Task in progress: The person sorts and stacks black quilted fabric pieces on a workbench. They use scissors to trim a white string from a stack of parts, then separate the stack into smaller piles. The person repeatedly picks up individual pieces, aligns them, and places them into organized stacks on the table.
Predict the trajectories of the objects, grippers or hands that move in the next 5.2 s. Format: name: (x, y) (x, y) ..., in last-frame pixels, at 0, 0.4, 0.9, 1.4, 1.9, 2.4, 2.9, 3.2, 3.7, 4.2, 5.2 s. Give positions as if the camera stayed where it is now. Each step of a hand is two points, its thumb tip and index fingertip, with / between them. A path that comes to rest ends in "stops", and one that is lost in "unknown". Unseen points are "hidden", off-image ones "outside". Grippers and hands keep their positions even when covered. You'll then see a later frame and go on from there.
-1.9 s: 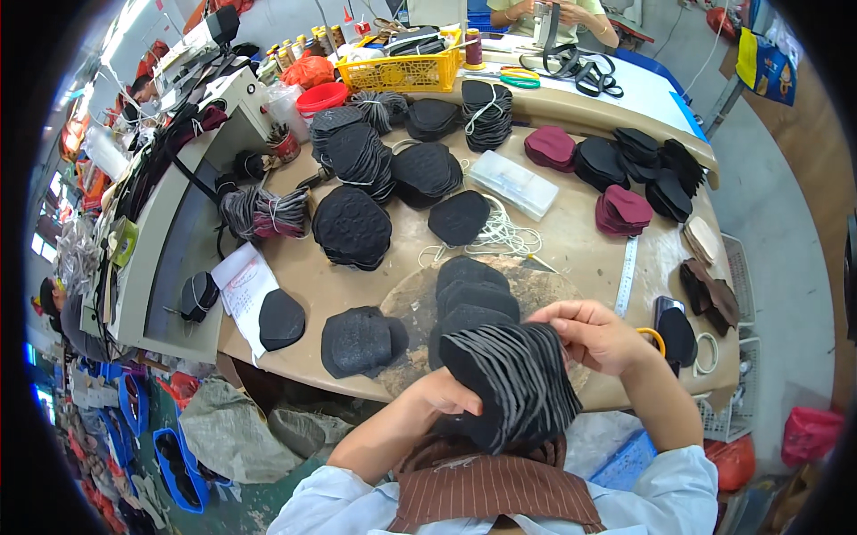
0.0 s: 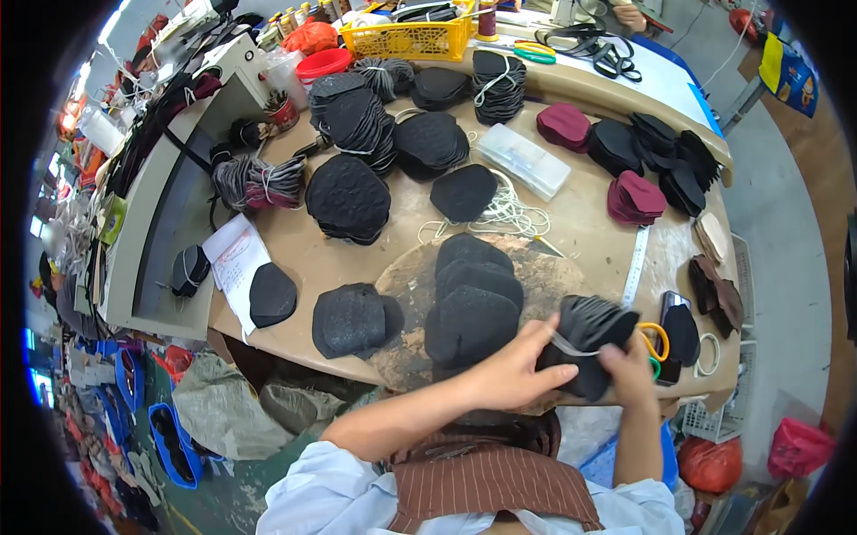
string-tied bundle of black fabric pieces: (587, 345) (665, 254) (662, 248) (649, 266) (643, 268) (657, 245) stops
single black fabric piece: (463, 193) (463, 193) (454, 195) (455, 190) (488, 219) (265, 293) (227, 276) (232, 282) stops
left hand: (565, 366)/(560, 329) (463, 221)/(458, 207) (445, 217)/(447, 210) (435, 213)/(438, 202) (442, 255)/(445, 231) (249, 315)/(237, 301) (218, 303)/(212, 296) (241, 314)/(215, 285) outside (427, 423)/(454, 405) (364, 314)/(361, 280)
right hand: (597, 352)/(609, 308) (686, 257)/(694, 248) (679, 252)/(689, 244) (664, 271)/(676, 250) (660, 271)/(665, 249) (686, 282)/(699, 261) (666, 311)/(676, 290) (660, 316)/(674, 291) (625, 320)/(632, 296) (472, 339)/(471, 318) (489, 303)/(479, 276)

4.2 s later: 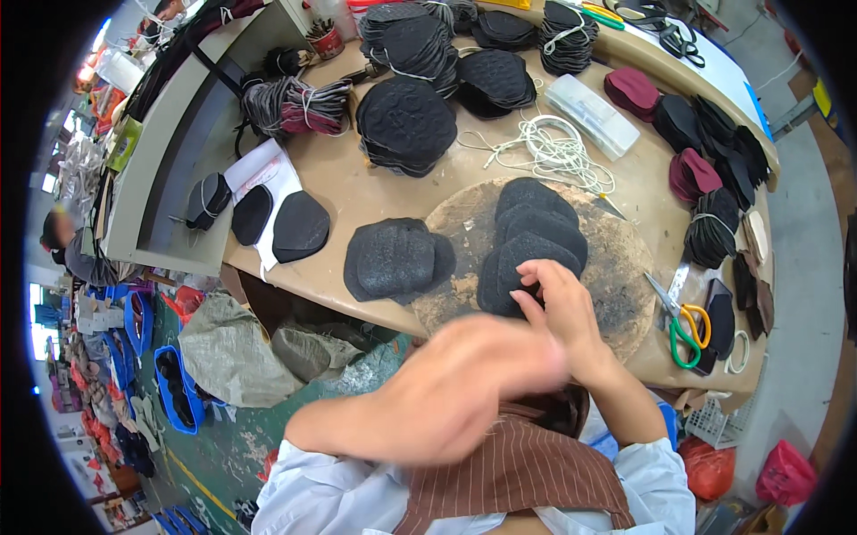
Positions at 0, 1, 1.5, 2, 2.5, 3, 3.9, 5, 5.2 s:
stack of black quilted pieces: (403, 140) (403, 140) (406, 152) (387, 179) (460, 205) (618, 144) (609, 157) stops
chalk-marked stack of black quilted pieces: (407, 120) (407, 120) (416, 121) (400, 135) (509, 165) (693, 190) (632, 259) stops
dark grey foam piece: (520, 272) (520, 272) (520, 272) (520, 272) (520, 272) (520, 272) (520, 272) (525, 280) (533, 234)
left hand: (490, 392)/(537, 372) (405, 256)/(406, 215) (362, 125)/(377, 138) (339, 120)/(371, 132) (430, 161)/(447, 138) (600, 126)/(580, 103) (548, 248)/(557, 213) (509, 321)/(528, 296) (496, 271)/(515, 250)
right hand: (522, 296)/(525, 271) (555, 255)/(544, 224) (415, 112)/(421, 118) (415, 116)/(394, 138) (564, 146)/(514, 150) (695, 228)/(694, 191) (656, 263)/(651, 233) (658, 263)/(672, 231) (653, 262)/(666, 230)

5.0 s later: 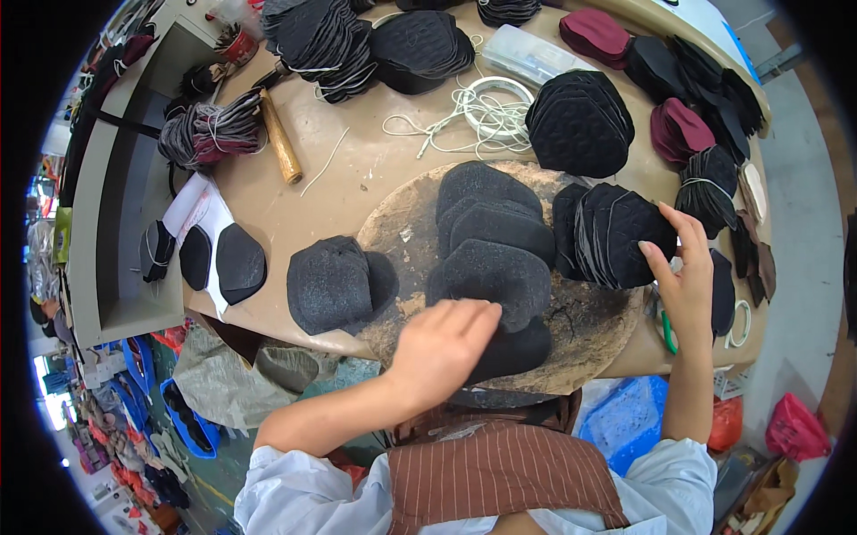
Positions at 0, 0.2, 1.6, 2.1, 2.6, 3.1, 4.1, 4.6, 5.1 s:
stack of black quilted pieces: (580, 123) (580, 123) (580, 123) (580, 123) (593, 110) (351, 135) stops
chalk-marked stack of black quilted pieces: (615, 235) (615, 236) (503, 208) (586, 277) (292, 172) (280, 196) (268, 189) stops
loose stack of black quilted pieces: (422, 51) (422, 51) (422, 51) (422, 51) (422, 51) (422, 51) (437, 45) (409, 48) (485, 91)
dark grey foam piece: (490, 282) (489, 236) hidden hidden hidden hidden hidden hidden hidden
left hand: (475, 333)/(493, 304) (447, 288)/(464, 265) (476, 225)/(461, 179) (562, 292)/(525, 207) (256, 171)/(262, 171) (258, 187)/(250, 187) (277, 261)/(238, 231) (401, 327)/(388, 296) (334, 137)/(415, 144)
right hand: (649, 247)/(666, 207) (643, 245)/(657, 204) (610, 243)/(618, 207) (655, 217)/(642, 157) (600, 124)/(617, 83) (361, 116)/(395, 84) (430, 28)/(443, 32) (405, 41)/(419, 42) (519, 46)/(476, 58)

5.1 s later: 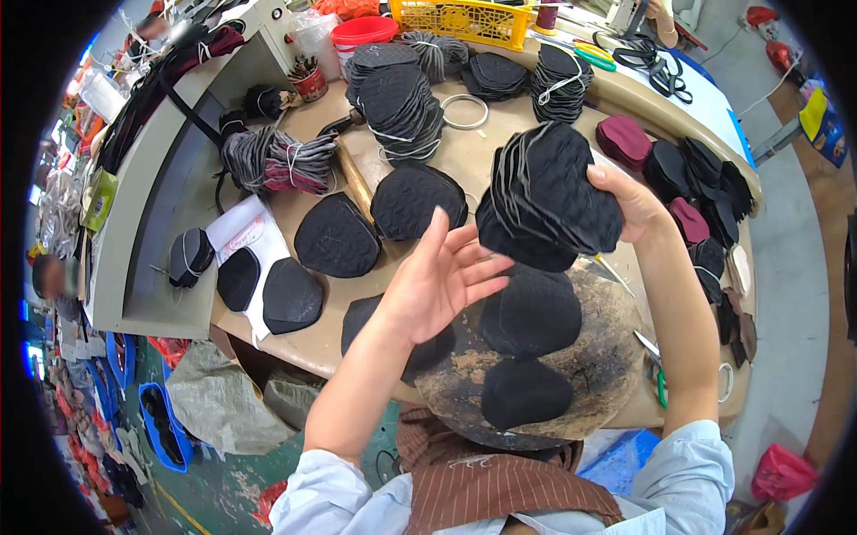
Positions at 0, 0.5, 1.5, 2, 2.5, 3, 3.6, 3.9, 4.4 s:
loose stack of black quilted pieces: (550, 197) (492, 259) (624, 307) (626, 311) (618, 306) (630, 306) stops
pile of dark grey foam pieces: (532, 310) (532, 310) (532, 310) (532, 310) (532, 310) (532, 310) (529, 246) (520, 250) (520, 250)
dark grey foam piece: (526, 393) (526, 393) (526, 393) (522, 394) (520, 400) (519, 404) (519, 404) (519, 404) (389, 338)
left hand: (436, 212)/(487, 228) (448, 244)/(485, 244) (586, 323)/(573, 276) (501, 448)/(520, 416) (506, 429)/(511, 393) (499, 410)/(508, 387) (525, 283)/(530, 256) (526, 339)/(529, 290) (385, 347)/(364, 310)
right hand: (586, 171)/(546, 167) (525, 175)/(538, 164) (648, 309)/(651, 281) (653, 316)/(667, 295) (686, 306)/(684, 292) (659, 312)/(669, 279) (651, 322)/(668, 292) (604, 365)/(612, 338) (653, 318)/(668, 289)

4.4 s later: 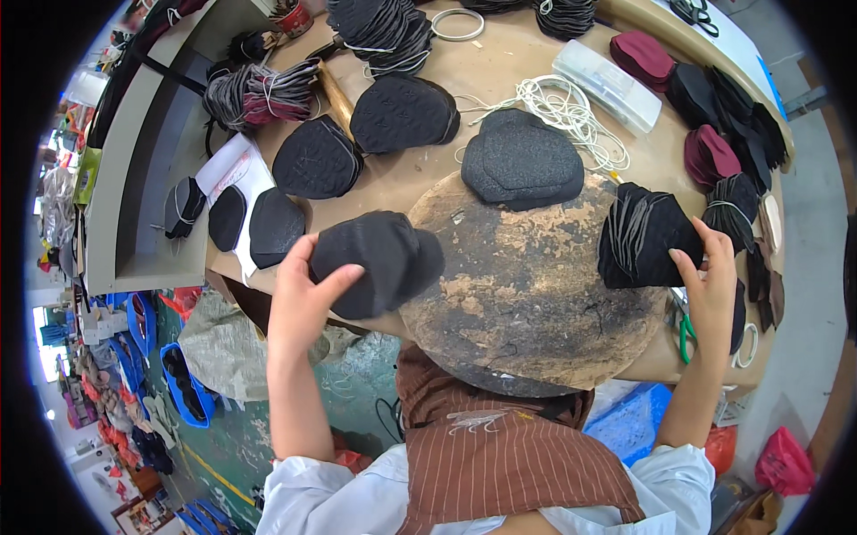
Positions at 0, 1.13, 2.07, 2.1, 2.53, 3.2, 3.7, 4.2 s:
dark grey foam piece: (368, 262) (538, 311) hidden hidden hidden hidden hidden hidden
black quilted fabric piece: hidden (683, 281) (548, 316) (547, 315) (545, 322) (544, 328) (543, 325) (537, 325)
left hand: (366, 273)/(344, 234) (507, 384)/(517, 350) (494, 390)/(491, 361) (494, 389)/(491, 361) (485, 385)/(486, 363) (504, 407)/(514, 352) (531, 404)/(527, 325) (539, 404)/(561, 337)
right hand: (680, 254)/(697, 222) (690, 303)/(700, 287) (567, 305)/(564, 306) (566, 306)/(563, 306) (561, 313)/(562, 316) (554, 321)/(560, 316) (553, 325)/(562, 315) (571, 323)/(587, 328)

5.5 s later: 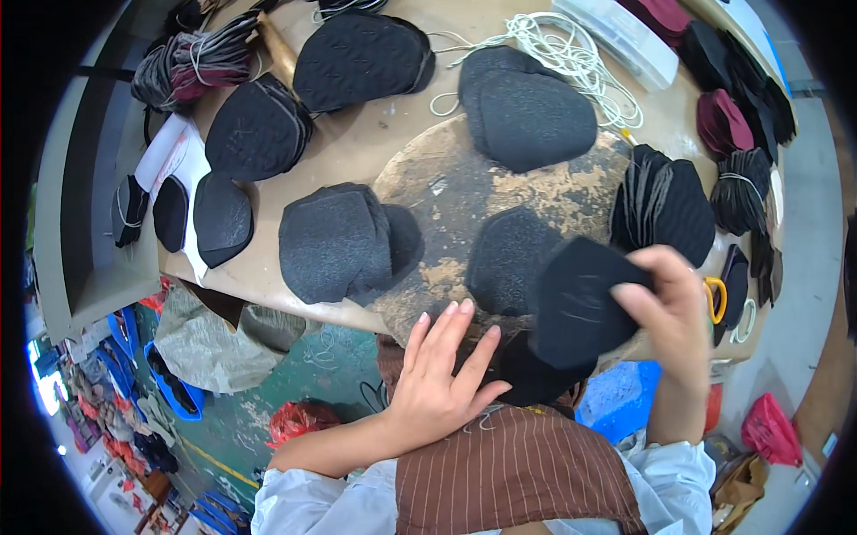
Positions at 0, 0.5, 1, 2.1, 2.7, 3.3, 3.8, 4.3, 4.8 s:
black quilted fabric piece: (587, 302) (543, 275) (544, 277) (549, 350) (539, 367) stops
black quilted fabric piece: hidden hidden hidden hidden (684, 220) (588, 320) (543, 274) (533, 271) (531, 274)
left hand: (498, 387)/(496, 333) (503, 378)/(489, 338) (511, 398)/(505, 343) (510, 340)/(489, 253) (536, 310)/(541, 266) (553, 285)/(525, 319) (470, 345)/(457, 313) (484, 360)/(473, 325) (504, 378)/(489, 307)
right hand: (631, 282)/(636, 263) (566, 276)/(579, 267) (563, 279)/(578, 268) (647, 299)/(672, 290) (680, 245)/(716, 206) (616, 303)/(616, 300) (565, 269)/(565, 263) (553, 266)/(555, 263) (547, 270)/(550, 265)

